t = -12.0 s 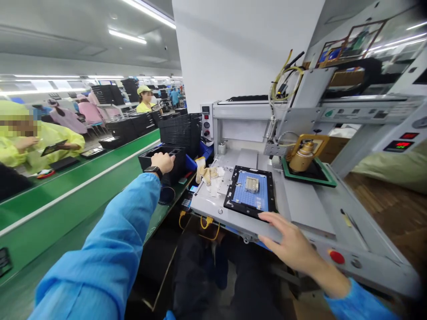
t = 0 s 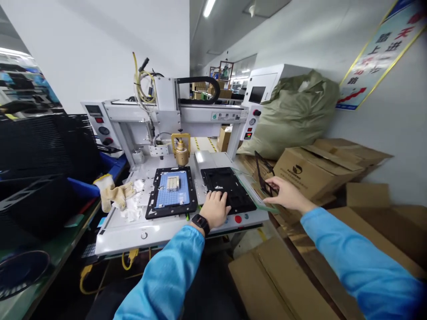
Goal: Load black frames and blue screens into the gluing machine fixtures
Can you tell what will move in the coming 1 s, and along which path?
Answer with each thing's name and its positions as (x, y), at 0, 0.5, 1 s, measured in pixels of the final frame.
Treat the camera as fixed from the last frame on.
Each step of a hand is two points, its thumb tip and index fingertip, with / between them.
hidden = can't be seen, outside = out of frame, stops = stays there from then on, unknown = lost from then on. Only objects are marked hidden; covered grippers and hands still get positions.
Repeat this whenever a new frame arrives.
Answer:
green-rimmed hinged fixture cover: (252, 188) (263, 184) (229, 189)
black plastic frame: (264, 176) (317, 202) hidden
left hand: (230, 206)/(226, 193) (227, 209)/(223, 195) (217, 215)/(211, 197)
right hand: (264, 201)/(265, 185) (276, 206)/(290, 203) unknown

